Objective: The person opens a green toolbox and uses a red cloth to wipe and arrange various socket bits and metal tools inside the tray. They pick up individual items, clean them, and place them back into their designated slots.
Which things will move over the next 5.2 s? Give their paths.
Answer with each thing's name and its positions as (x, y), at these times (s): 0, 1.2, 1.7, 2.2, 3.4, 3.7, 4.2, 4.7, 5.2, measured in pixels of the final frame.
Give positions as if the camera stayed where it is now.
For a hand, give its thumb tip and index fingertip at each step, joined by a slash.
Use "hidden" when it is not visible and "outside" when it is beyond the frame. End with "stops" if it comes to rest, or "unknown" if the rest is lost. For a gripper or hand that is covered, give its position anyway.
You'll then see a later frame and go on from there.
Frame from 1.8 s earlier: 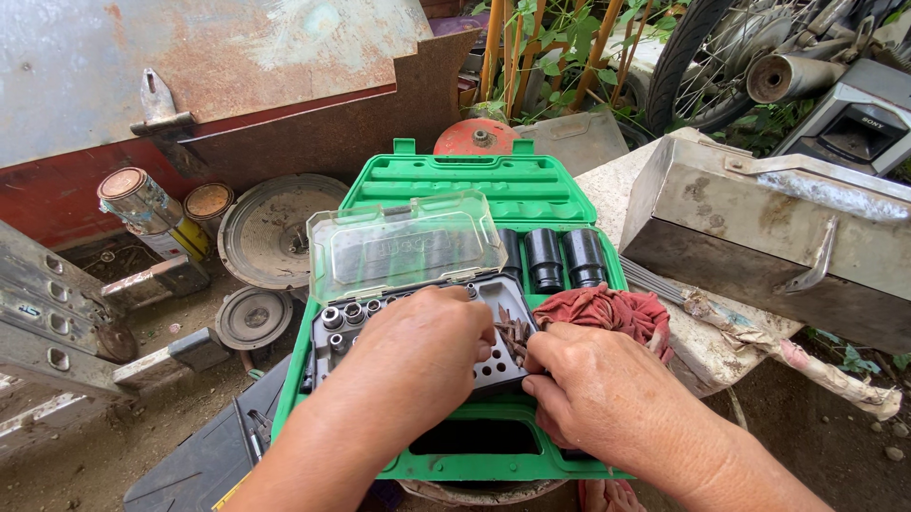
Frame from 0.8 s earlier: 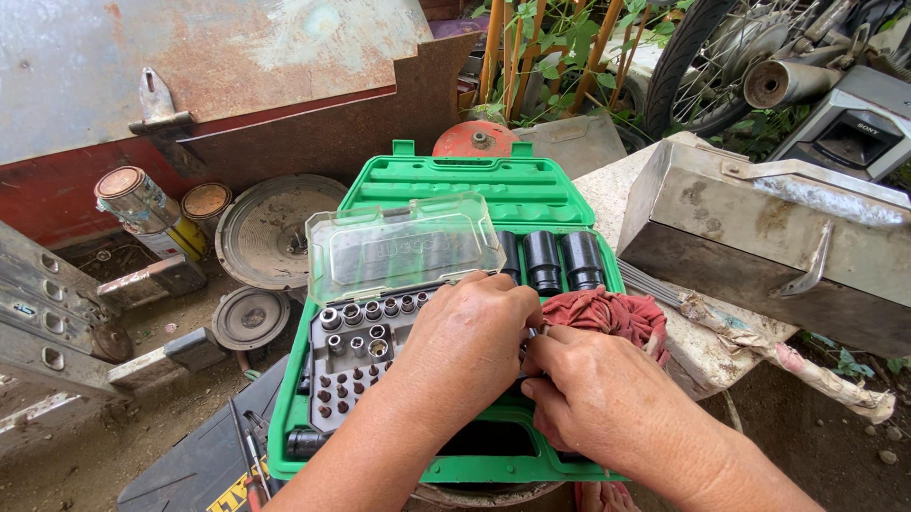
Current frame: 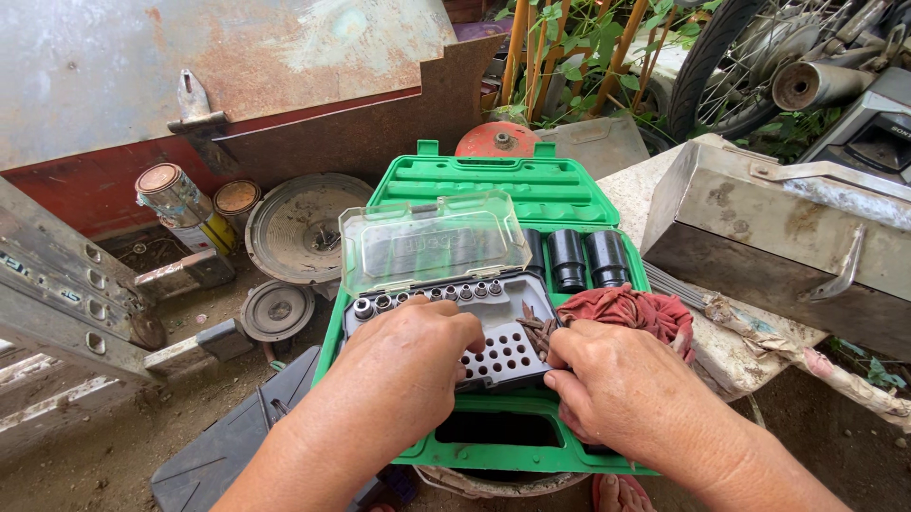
left hand: (448, 367)/(471, 355) (509, 343)/(540, 333) (481, 328)/(492, 306) (438, 343)/(464, 330) (441, 356)/(463, 336) (443, 362)/(474, 352) (541, 343)/(551, 320) (449, 354)/(469, 333) (421, 389)/(479, 363)

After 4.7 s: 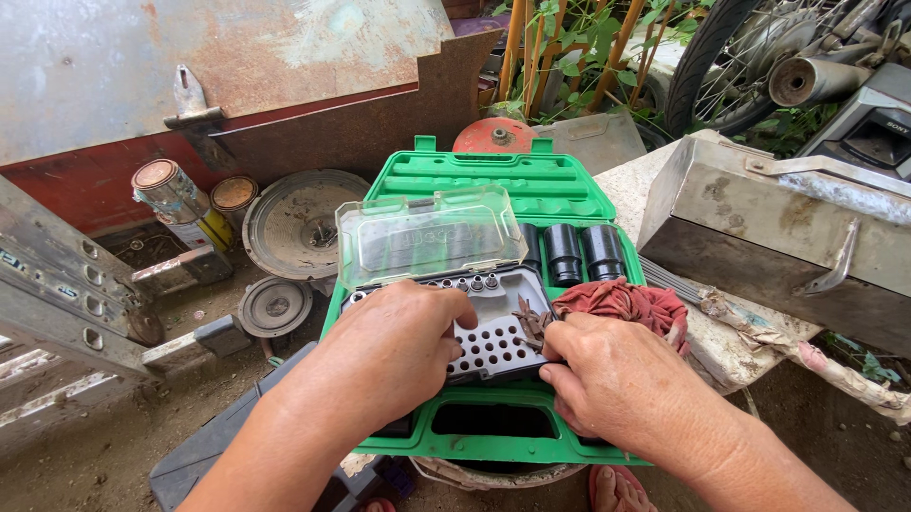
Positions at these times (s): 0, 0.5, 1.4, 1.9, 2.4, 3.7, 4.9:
left hand: (446, 347)/(465, 327) (418, 382)/(476, 356) (523, 335)/(549, 308) (486, 298)/(503, 280) (411, 338)/(427, 320) (420, 308)/(425, 302) (433, 308)/(435, 305)
right hand: (547, 380)/(558, 358) (548, 380)/(557, 357) (548, 377)/(554, 355) (511, 355)/(514, 344) (442, 356)/(455, 347) (444, 352)/(446, 334) (529, 281)/(533, 277)

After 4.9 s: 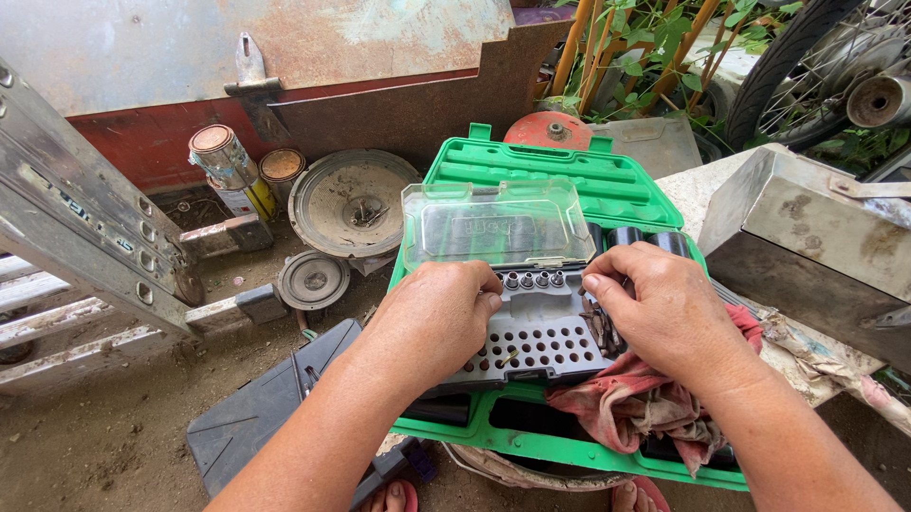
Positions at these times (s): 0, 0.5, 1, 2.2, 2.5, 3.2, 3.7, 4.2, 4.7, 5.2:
right hand: (593, 281)/(595, 277) (517, 339)/(515, 324) (497, 331)/(499, 317) (495, 352)/(506, 341) (581, 283)/(590, 280) (486, 360)/(496, 343) (569, 286)/(574, 278) (505, 341)/(509, 328) (507, 323)/(516, 316) (574, 294)/(576, 283)

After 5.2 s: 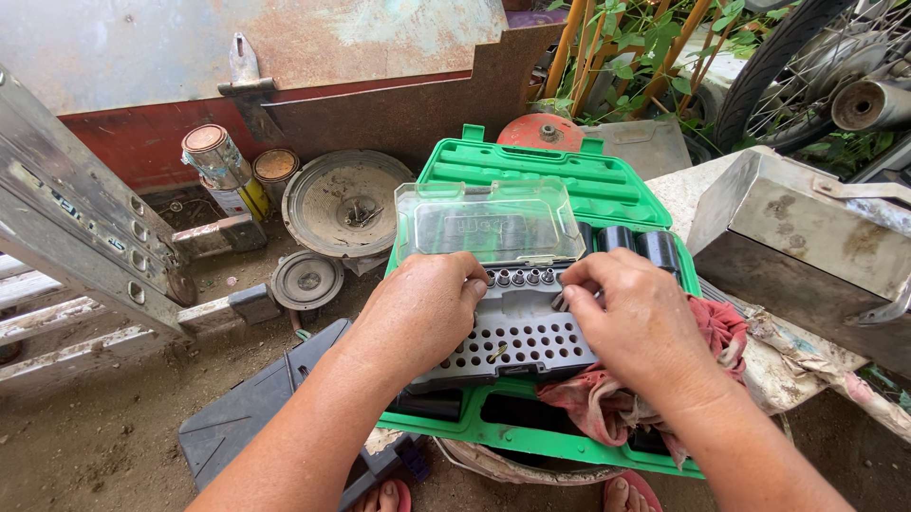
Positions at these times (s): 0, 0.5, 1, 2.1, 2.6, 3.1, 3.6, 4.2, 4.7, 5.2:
left hand: (480, 288)/(479, 287) (477, 280)/(477, 277) (479, 284)/(478, 282) (480, 286)/(480, 285) (478, 286)/(476, 285) (473, 280)/(475, 279) (472, 277)/(474, 274) (462, 264)/(462, 270) stops
right hand: (568, 292)/(569, 281) (460, 356)/(476, 342) (545, 293)/(559, 290) (513, 333)/(519, 326) (495, 364)/(497, 352) (467, 333)/(478, 324) (573, 283)/(577, 276) (451, 345)/(464, 328) (472, 313)/(482, 314) (539, 293)/(543, 285)

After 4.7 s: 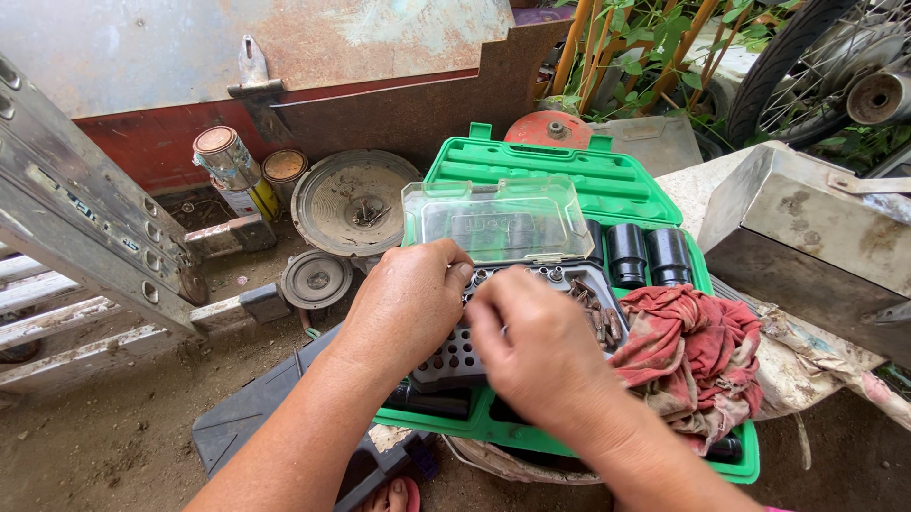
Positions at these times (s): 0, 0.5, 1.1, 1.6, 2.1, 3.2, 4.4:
left hand: (467, 264)/(465, 267) (468, 265)/(468, 267) (466, 259)/(463, 263) (470, 265)/(470, 270) (481, 276)/(480, 278) (466, 264)/(464, 271) (468, 264)/(465, 270)
right hand: (475, 310)/(486, 311) (543, 290)/(547, 282) (493, 295)/(500, 295) (587, 284)/(595, 280) (516, 331)/(513, 317) (565, 277)/(565, 278) (554, 277)/(564, 276)

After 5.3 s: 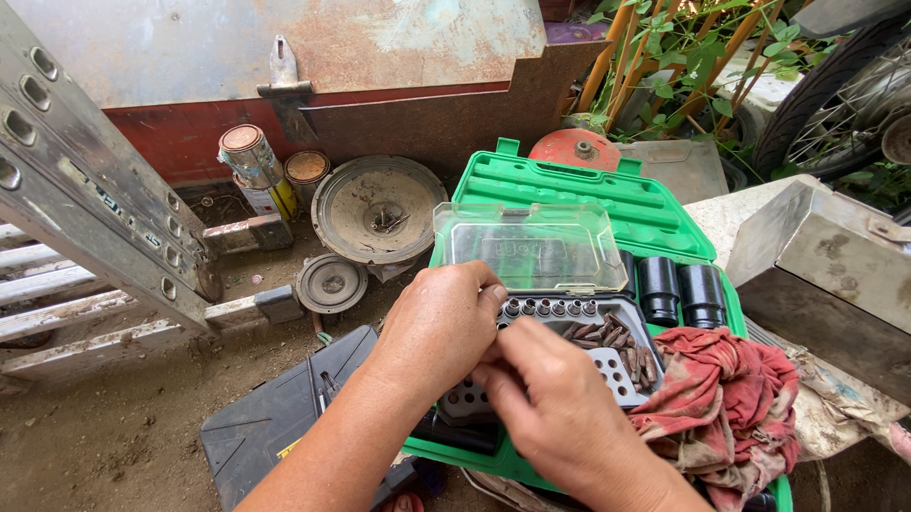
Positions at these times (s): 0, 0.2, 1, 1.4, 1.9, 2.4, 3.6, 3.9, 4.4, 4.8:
rusty screwdriver bit: (481, 368) (517, 346) hidden hidden hidden hidden hidden hidden hidden hidden
left hand: (498, 290)/(492, 295) (499, 291)/(495, 295) (500, 293)/(493, 297) (499, 291)/(495, 295) (499, 290)/(495, 294) (500, 288)/(492, 289) (497, 288)/(492, 290) (499, 286)/(494, 287) (495, 286)/(492, 296) (490, 268)/(486, 274)
right hand: (483, 376)/(486, 362) (533, 346)/(530, 338) (569, 319)/(574, 314) (451, 404)/(465, 379) (468, 394)/(474, 375) (487, 366)/(484, 366) (467, 386)/(477, 371) (450, 379)/(460, 361) (591, 313)/(595, 309) (495, 362)/(502, 350)

